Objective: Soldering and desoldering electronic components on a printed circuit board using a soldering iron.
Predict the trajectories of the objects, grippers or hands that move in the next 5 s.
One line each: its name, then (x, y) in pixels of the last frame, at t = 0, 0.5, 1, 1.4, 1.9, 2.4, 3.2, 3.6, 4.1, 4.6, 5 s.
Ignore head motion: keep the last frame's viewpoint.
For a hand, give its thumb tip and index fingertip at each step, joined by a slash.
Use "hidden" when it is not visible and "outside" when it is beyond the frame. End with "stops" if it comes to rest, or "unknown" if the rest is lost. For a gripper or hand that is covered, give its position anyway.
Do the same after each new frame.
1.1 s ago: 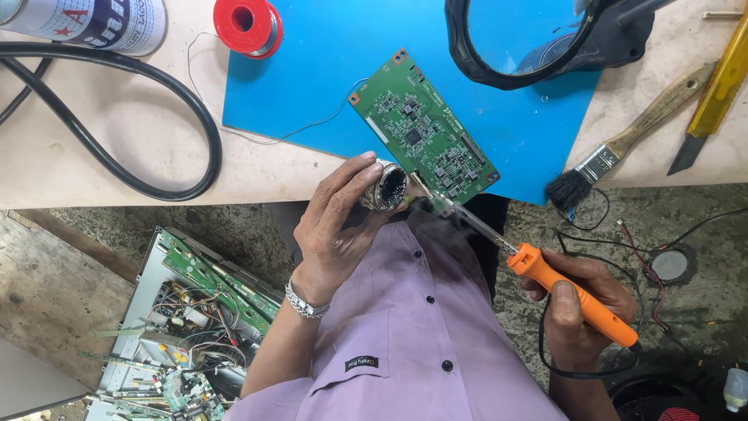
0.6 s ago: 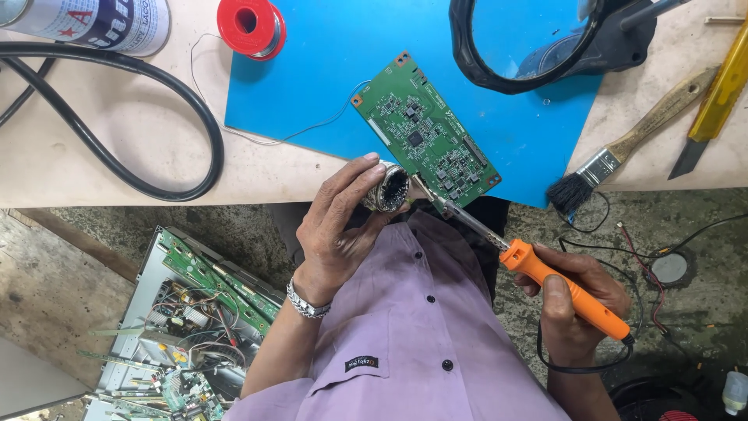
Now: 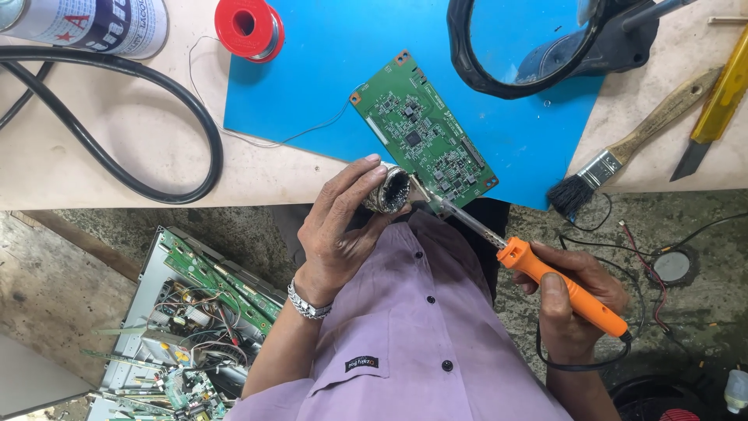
orange soldering iron: (525, 258) (515, 259) (531, 258) (524, 263) (522, 263) (516, 256) (537, 257) (526, 273) (515, 283) (503, 260) (501, 258)
small round flux tin: (388, 188) (402, 194) (382, 184) (372, 181) (291, 122) (262, 91) stops
thin solder wire: (251, 144) (251, 144) (251, 144) (251, 144) (251, 144) (251, 144) (227, 119) (252, 129) (264, 130) (250, 128) (248, 131)
left hand: (403, 203)/(380, 174) (415, 214)/(397, 181) (391, 200)/(372, 171) (383, 195)/(359, 167) (326, 135)/(266, 99) (283, 107)/(224, 75) (295, 117)/(293, 108) (399, 178)/(386, 171) (408, 183)/(396, 180) (386, 171)/(371, 166) (385, 170)/(370, 164)
right hand: (548, 274)/(540, 248) (535, 271)/(527, 246) (555, 274)/(543, 248) (545, 277)/(538, 252) (546, 280)/(541, 254) (538, 270)/(528, 245) (559, 276)/(553, 249) (547, 291)/(542, 266) (538, 301)/(531, 274) (525, 276)/(519, 251) (523, 273)/(516, 249)

